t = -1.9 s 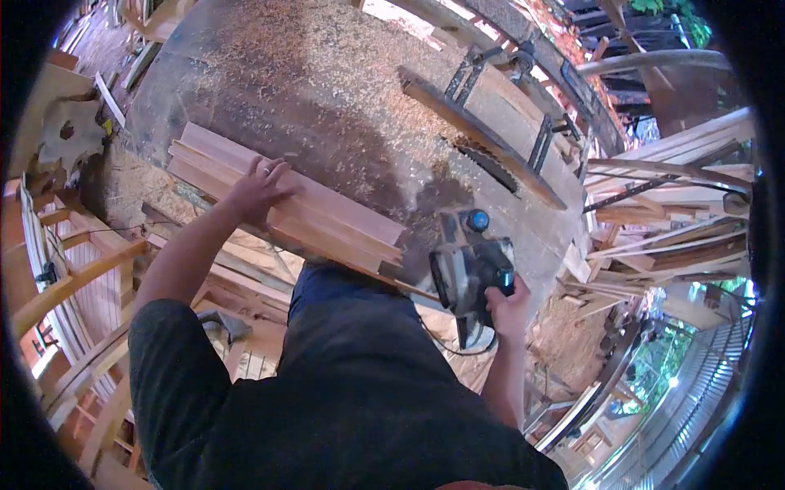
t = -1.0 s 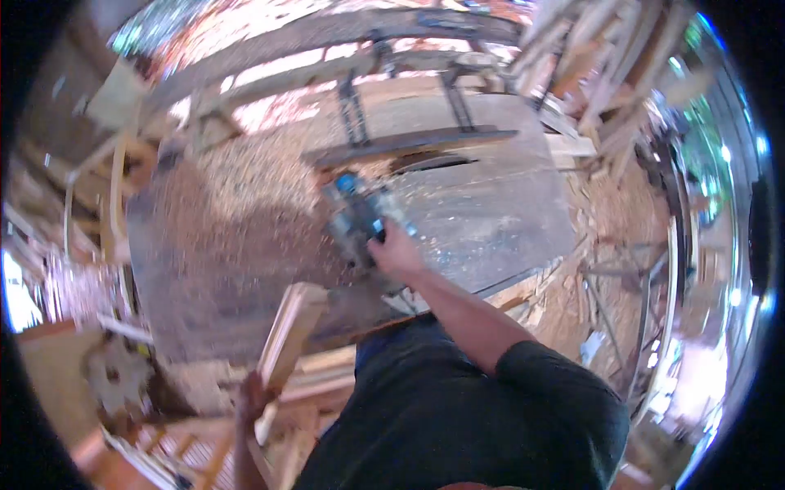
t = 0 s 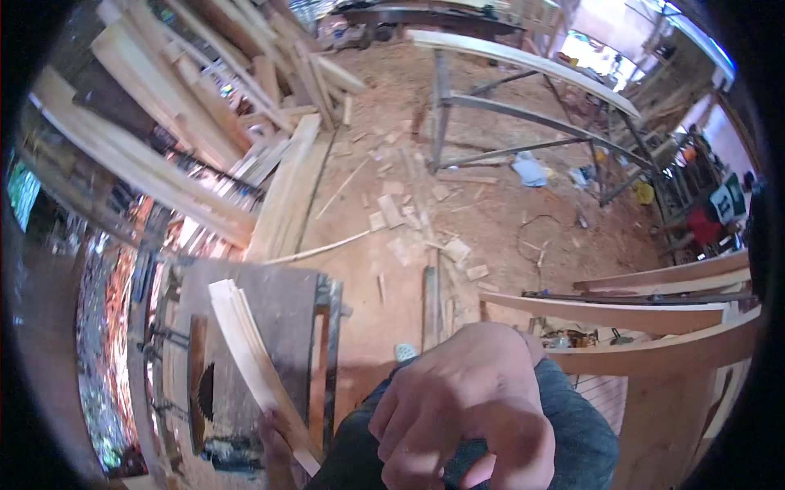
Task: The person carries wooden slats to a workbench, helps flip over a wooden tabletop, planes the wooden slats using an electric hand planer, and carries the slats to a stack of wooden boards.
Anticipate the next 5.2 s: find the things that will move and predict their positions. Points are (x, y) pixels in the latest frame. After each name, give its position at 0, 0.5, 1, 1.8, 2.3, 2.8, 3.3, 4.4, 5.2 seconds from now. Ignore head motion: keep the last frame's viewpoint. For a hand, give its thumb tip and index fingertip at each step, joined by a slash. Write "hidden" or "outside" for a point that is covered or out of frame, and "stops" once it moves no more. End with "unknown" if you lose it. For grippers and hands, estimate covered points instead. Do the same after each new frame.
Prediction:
bundle of wooden slats: (264, 380) (317, 298) (320, 228) (320, 154) (364, 60) (350, 41) (369, 32) (387, 16) (417, 13)
left hand: (263, 413)/(274, 406) (300, 318)/(308, 316) (316, 231)/(323, 230) (323, 161)/(323, 165) (350, 75)/(359, 78) (339, 51)/(345, 55) (350, 43)/(356, 46) (371, 20)/(376, 27) (405, 12)/(407, 18)
right hand: (476, 487)/(450, 476) (460, 221)/(441, 229) (303, 73)/(295, 61) (425, 169)/(435, 175) (365, 47)/(363, 51) (352, 29)/(357, 32) (367, 22)/(371, 27) (391, 8)/(393, 11) (427, 9)/(427, 11)

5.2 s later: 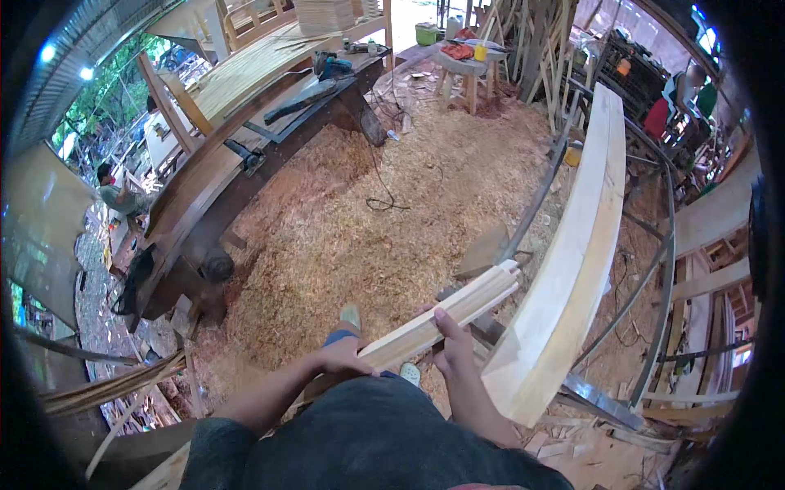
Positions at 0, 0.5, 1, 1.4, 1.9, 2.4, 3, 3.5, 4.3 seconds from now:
bundle of wooden slats: (405, 342) (355, 196) (412, 125) (445, 87) (468, 77) (506, 66) (612, 142) (613, 168) hidden
left hand: (376, 375)/(373, 357) (331, 223)/(343, 221) (387, 131)/(391, 154) (431, 86)/(420, 93) (458, 73)/(446, 76) (504, 65)/(509, 66) (508, 109)/(505, 109) (490, 103)/(484, 106) (419, 78)/(416, 82)
right hand: (438, 312)/(431, 309) (385, 162)/(394, 166) (424, 104)/(431, 109) (460, 90)/(464, 99) (480, 75)/(485, 81) (507, 67)/(516, 80) (606, 138)/(607, 153) (612, 171)/(616, 183) (497, 94)/(500, 97)

